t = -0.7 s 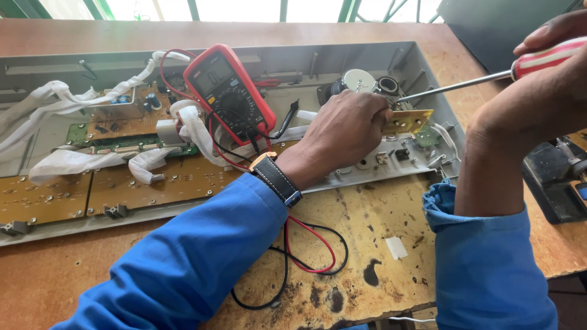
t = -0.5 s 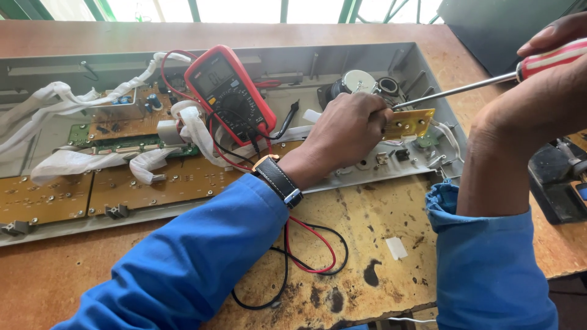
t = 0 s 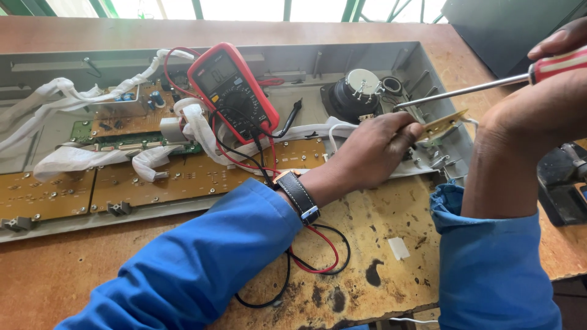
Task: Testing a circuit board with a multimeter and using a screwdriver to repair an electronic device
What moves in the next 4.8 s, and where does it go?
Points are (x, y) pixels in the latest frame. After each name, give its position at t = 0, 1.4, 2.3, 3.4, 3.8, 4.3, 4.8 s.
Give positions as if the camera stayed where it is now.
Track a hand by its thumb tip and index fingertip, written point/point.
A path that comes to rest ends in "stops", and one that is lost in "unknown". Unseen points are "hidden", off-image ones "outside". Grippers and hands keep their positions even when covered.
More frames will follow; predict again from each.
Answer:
screwdriver with red and white handle: (519, 78) (540, 74) (534, 77) (514, 75) (501, 76) (396, 58) (365, 72)
small tan and green circuit board: (435, 128) (422, 131) (431, 143) (408, 153) (373, 158) stops
left hand: (420, 126)/(413, 143) (379, 147)/(407, 139) (424, 146)/(403, 151) (423, 169)/(403, 131) (331, 204)/(326, 167) (308, 183)/(299, 173) (322, 149)/(315, 149)
right hand: outside/(554, 53) outside outside outside/(584, 27) outside/(553, 35) outside/(397, 32) outside/(355, 35)

